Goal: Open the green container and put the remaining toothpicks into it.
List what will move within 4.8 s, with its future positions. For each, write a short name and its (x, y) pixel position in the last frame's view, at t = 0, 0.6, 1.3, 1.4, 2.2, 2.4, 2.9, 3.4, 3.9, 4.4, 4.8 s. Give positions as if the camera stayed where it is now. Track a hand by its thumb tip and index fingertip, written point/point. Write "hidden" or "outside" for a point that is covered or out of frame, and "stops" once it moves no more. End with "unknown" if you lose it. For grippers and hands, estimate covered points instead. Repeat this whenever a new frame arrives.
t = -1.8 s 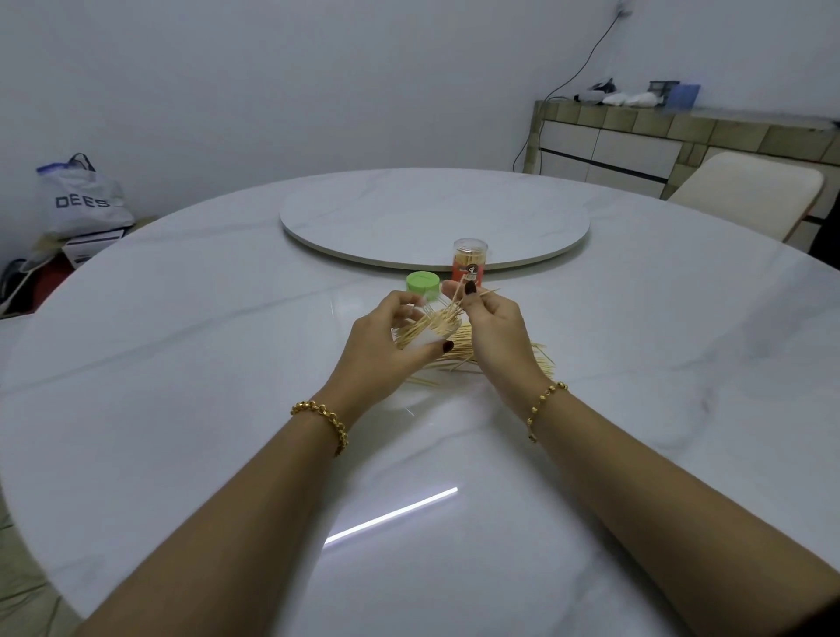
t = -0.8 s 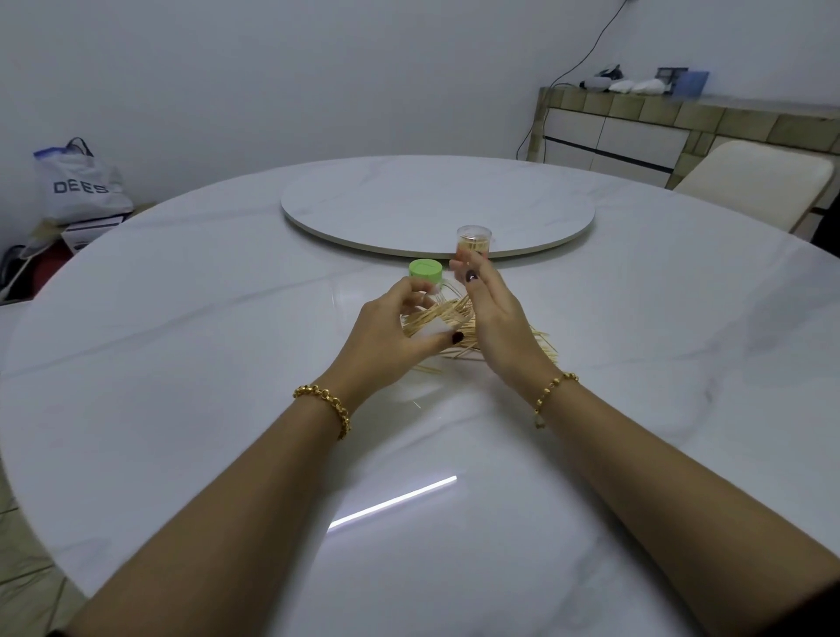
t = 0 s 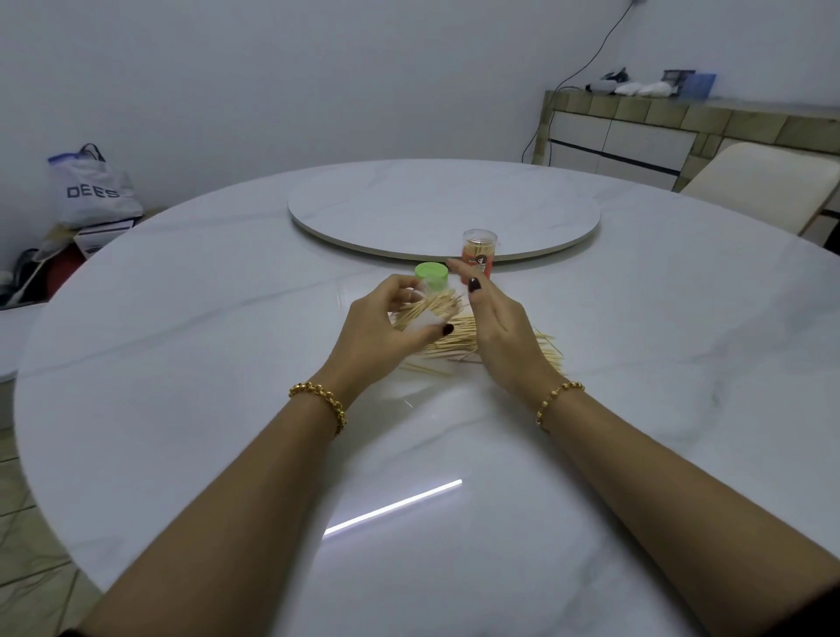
clear plastic toothpick container: (427, 309) (416, 304) (413, 305) (413, 306) (417, 308) (418, 311) (437, 318) (437, 317) (426, 308) (410, 298) (391, 302)
small bunch of toothpicks: hidden hidden hidden hidden (477, 312) (486, 281) (491, 262) (464, 310) (438, 304) hidden hidden
left hand: (446, 326)/(425, 287) (443, 320)/(423, 280) (439, 322)/(416, 284) (438, 323)/(416, 283) (439, 327)/(417, 286) (443, 331)/(421, 288) (460, 339)/(441, 297) (455, 338)/(440, 294) (449, 323)/(425, 284) (435, 313)/(406, 279) (416, 309)/(390, 280)
right hand: (471, 287)/(445, 263) (468, 287)/(439, 298) (475, 303)/(462, 288) (470, 322)/(465, 302) (488, 313)/(477, 314) (496, 291)/(482, 296) (484, 261)/(470, 263) (489, 273)/(457, 274) (469, 292)/(461, 261) (449, 308)/(443, 262) (443, 314)/(435, 277)

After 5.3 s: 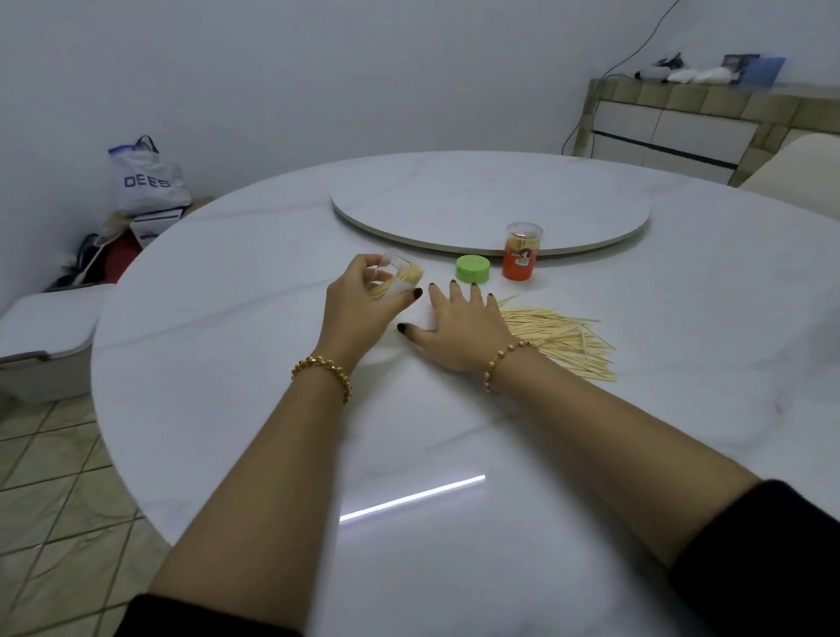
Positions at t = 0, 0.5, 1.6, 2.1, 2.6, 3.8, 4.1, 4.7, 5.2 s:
clear plastic toothpick container: (395, 277) (429, 287) (412, 277) (418, 276) (432, 282) (465, 301) (479, 306) (472, 306) (471, 303)
pile of loose toothpicks: (545, 336) (502, 335) (555, 342) (513, 325) (508, 325) (521, 340) stops
small bunch of toothpicks: hidden hidden hidden hidden (490, 317) (531, 255) (530, 244) (503, 279) (493, 290)
left hand: (416, 288)/(389, 264) (450, 298)/(424, 272) (434, 289)/(405, 262) (440, 290)/(411, 261) (454, 296)/(426, 266) (486, 322)/(464, 283) (497, 330)/(477, 287) (494, 325)/(471, 284) (493, 321)/(472, 282)
right hand: (404, 324)/(433, 283) (489, 301)/(475, 298) (418, 339)/(462, 298) (480, 320)/(497, 318) (507, 319)/(510, 341) (525, 260)/(519, 257) (524, 244)/(518, 239) (514, 259)/(494, 266) (499, 273)/(480, 263)

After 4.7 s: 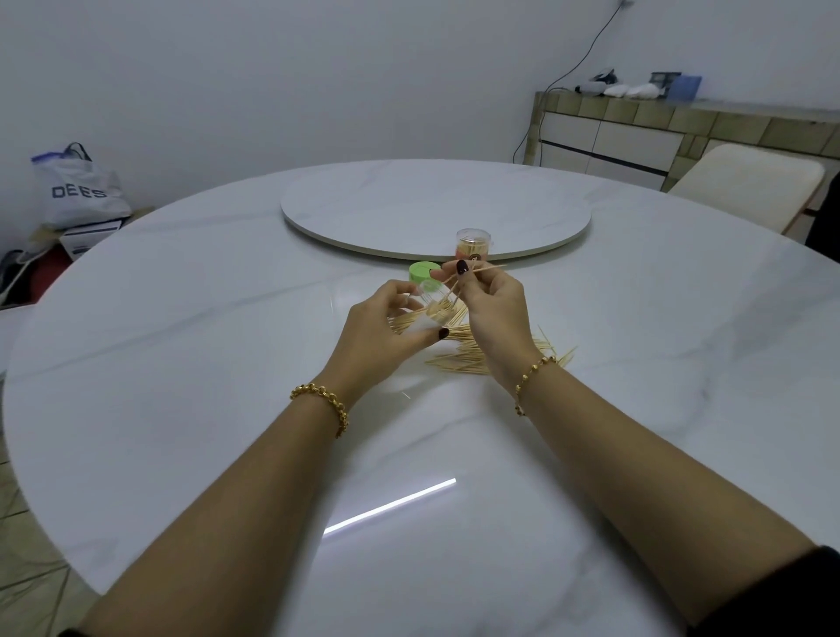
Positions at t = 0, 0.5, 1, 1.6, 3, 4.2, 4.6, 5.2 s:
clear plastic toothpick container: (423, 313) (421, 310) (429, 312) (413, 296) (436, 312) (407, 305) (403, 304) (424, 315)
pile of loose toothpicks: (469, 345) (469, 345) (469, 345) (469, 345) (494, 352) (441, 340) (442, 333) (465, 339)
small bunch of toothpicks: (451, 285) (443, 295) (441, 307) hidden hidden hidden hidden hidden
small bunch of toothpicks: hidden hidden hidden hidden hidden hidden (448, 331) (499, 270)
left hand: (445, 330)/(421, 291) (444, 326)/(421, 289) (456, 333)/(432, 292) (435, 314)/(406, 278) (459, 334)/(434, 292) (428, 321)/(404, 289) (425, 320)/(400, 288) (447, 334)/(426, 298)
right hand: (461, 265)/(442, 272) (448, 279)/(429, 270) (467, 273)/(445, 262) (462, 277)/(443, 252) (537, 357)/(533, 354) (450, 344)/(441, 329) (455, 335)/(452, 333) (501, 274)/(486, 278)

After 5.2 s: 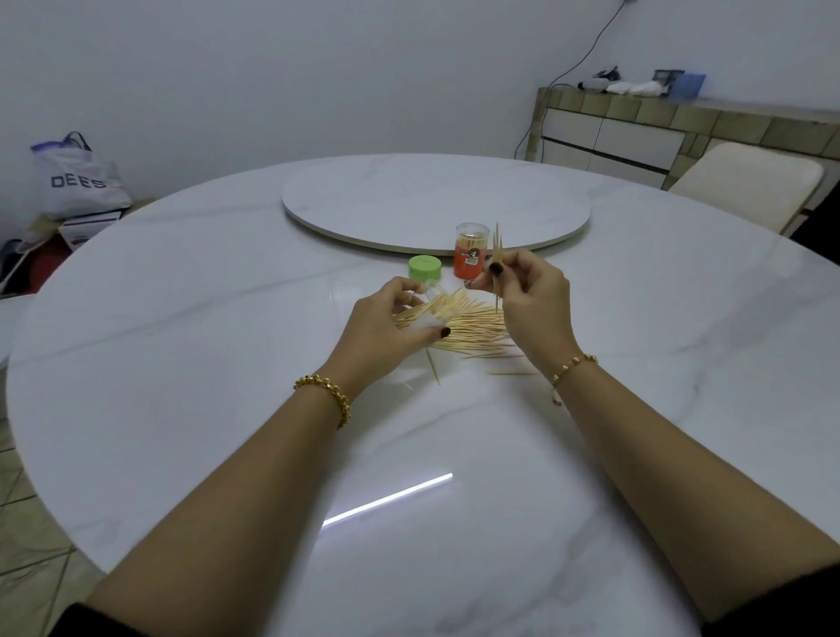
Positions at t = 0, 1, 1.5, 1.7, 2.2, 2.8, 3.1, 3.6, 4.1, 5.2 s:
clear plastic toothpick container: (423, 307) (424, 311) (420, 306) (416, 305) (414, 305) (414, 305) (415, 305) (416, 307) (416, 290) (418, 305)
small bunch of toothpicks: (497, 264) (433, 308) hidden hidden hidden hidden hidden hidden hidden hidden
small bunch of toothpicks: hidden hidden hidden hidden (461, 320) (472, 272) (448, 296) (423, 304) hidden hidden
left hand: (445, 327)/(425, 290) (452, 326)/(437, 293) (440, 323)/(420, 288) (435, 323)/(415, 288) (436, 323)/(414, 288) (435, 324)/(413, 288) (437, 325)/(417, 287) (436, 324)/(419, 288) (434, 306)/(411, 278) (442, 322)/(419, 283)
right hand: (500, 268)/(485, 271) (447, 289)/(443, 255) (469, 324)/(467, 306) (459, 331)/(458, 319) (470, 315)/(464, 319) (504, 283)/(489, 280) (490, 299)/(468, 286) (457, 312)/(435, 298) (448, 308)/(440, 260) (456, 294)/(430, 284)

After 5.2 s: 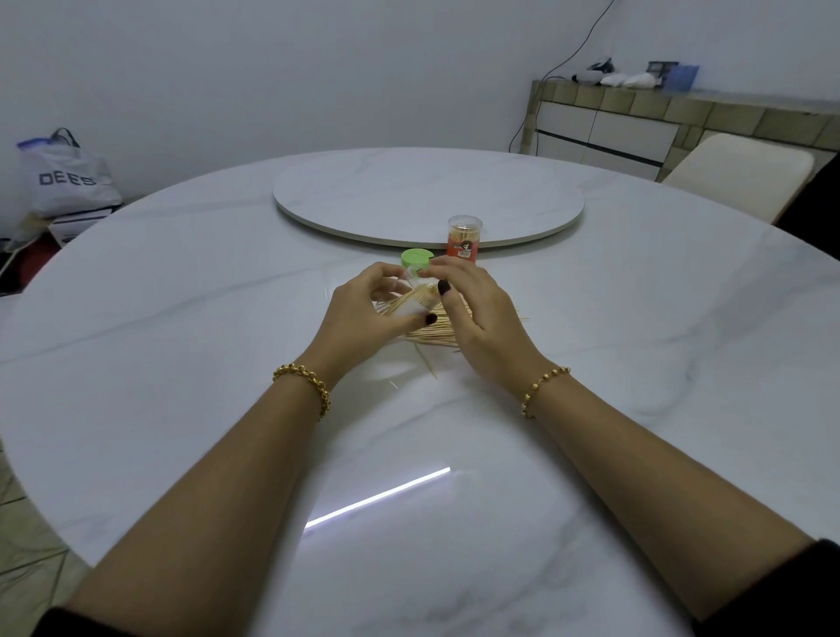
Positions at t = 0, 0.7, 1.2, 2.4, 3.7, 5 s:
clear plastic toothpick container: (409, 298) (403, 295) (403, 294) (420, 304) (425, 303) (436, 303)
pile of loose toothpicks: (440, 324) (450, 319) (446, 313) (471, 318) stops
small bunch of toothpicks: hidden hidden (450, 317) (506, 261) (456, 288) (452, 290)
left hand: (433, 314)/(410, 276) (427, 314)/(403, 276) (425, 315)/(404, 276) (442, 324)/(422, 284) (445, 324)/(423, 284) (456, 329)/(439, 284)
right hand: (447, 286)/(421, 277) (443, 343)/(449, 307) (456, 314)/(452, 313) (504, 258)/(491, 269) (475, 260)/(437, 266) (464, 257)/(447, 244)

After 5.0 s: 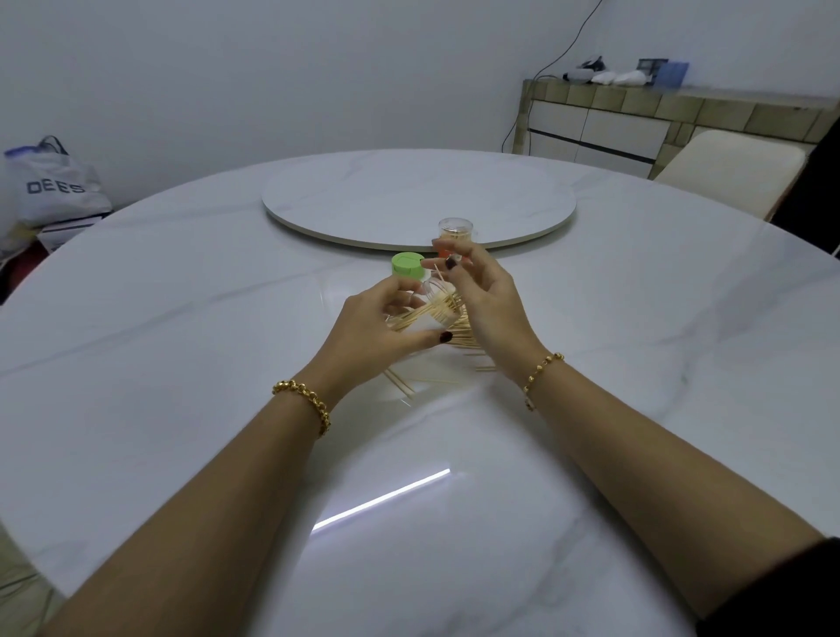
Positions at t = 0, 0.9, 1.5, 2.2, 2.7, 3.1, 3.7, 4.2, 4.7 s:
clear plastic toothpick container: (425, 309) (411, 295) (396, 289) (361, 290) (372, 294) (381, 299) (383, 299) (394, 302) (421, 308)
pile of loose toothpicks: (461, 328) (461, 328) (461, 328) (461, 328) (425, 326) (427, 320) (448, 327) stops
small bunch of toothpicks: (442, 296) (429, 281) (398, 285) hidden hidden hidden hidden hidden hidden
small bunch of toothpicks: hidden hidden hidden hidden hidden (442, 322) (454, 315) (472, 272) (462, 257)
left hand: (447, 335)/(429, 290) (434, 313)/(412, 278) (422, 307)/(393, 271) (386, 305)/(360, 275) (397, 312)/(371, 278) (404, 316)/(380, 283) (407, 316)/(381, 281) (417, 320)/(394, 284) (444, 331)/(423, 291)
right hand: (453, 261)/(436, 249) (455, 268)/(442, 247) (450, 276)/(422, 278) (395, 335)/(395, 302) (429, 339)/(429, 306) (451, 323)/(452, 320) (464, 312)/(458, 309) (481, 283)/(468, 285) (458, 255)/(448, 255)

